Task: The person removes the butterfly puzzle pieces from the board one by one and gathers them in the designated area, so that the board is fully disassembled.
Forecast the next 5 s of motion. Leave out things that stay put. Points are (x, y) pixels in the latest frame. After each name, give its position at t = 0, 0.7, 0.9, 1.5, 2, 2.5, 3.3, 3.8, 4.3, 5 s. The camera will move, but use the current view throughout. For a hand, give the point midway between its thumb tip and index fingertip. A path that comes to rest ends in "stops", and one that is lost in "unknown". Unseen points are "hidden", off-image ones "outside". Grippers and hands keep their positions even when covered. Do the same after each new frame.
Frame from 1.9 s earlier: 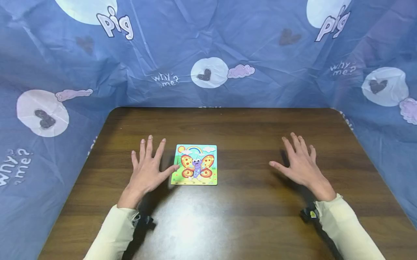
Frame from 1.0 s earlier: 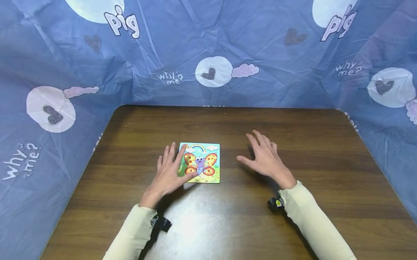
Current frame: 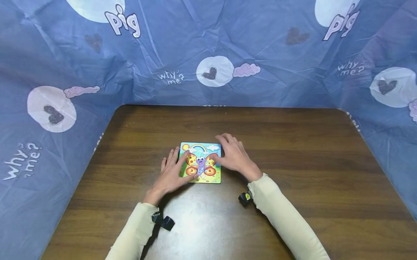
right hand: (211, 145) (196, 147) (193, 147) (190, 146) (190, 147) (187, 148) (183, 149) stops

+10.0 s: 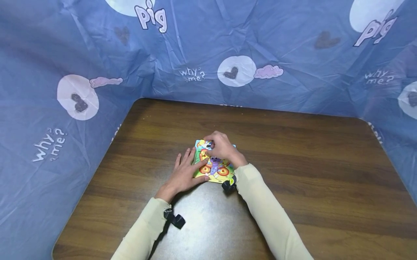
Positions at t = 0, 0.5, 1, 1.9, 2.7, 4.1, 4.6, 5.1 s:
sun corner puzzle piece: (208, 145) (217, 143) (230, 143) (251, 148) (259, 148) stops
right hand: (204, 145) (214, 143) (226, 144) (247, 148) (255, 147) (256, 145) (253, 137) (235, 137)

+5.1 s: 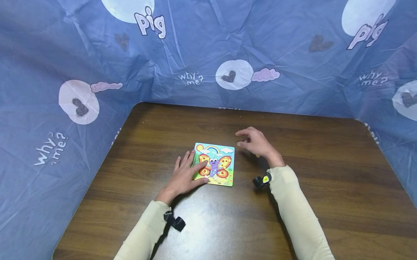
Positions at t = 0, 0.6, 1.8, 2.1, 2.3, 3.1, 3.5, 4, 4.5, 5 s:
right hand: (234, 139) (216, 144) (205, 150) (205, 150) (204, 150) (202, 151) (203, 151) (204, 150) (204, 151) (207, 150)

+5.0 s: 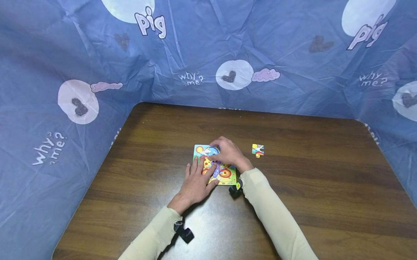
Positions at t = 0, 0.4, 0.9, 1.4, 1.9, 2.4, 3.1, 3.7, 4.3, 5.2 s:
rainbow puzzle piece: (214, 150) (215, 149) (222, 148) (236, 146) (251, 146) (265, 147) (280, 149) stops
right hand: (207, 151) (207, 150) (214, 147) (228, 146) (242, 146) (255, 146) (271, 148) stops

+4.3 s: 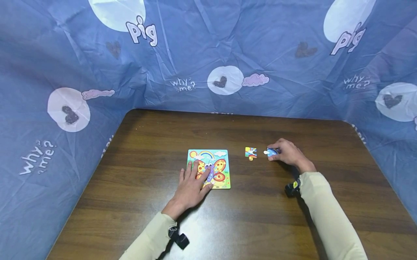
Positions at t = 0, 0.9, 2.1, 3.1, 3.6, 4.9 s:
right hand: (263, 152) (263, 152) (246, 140) (216, 151) (212, 154) (209, 158)

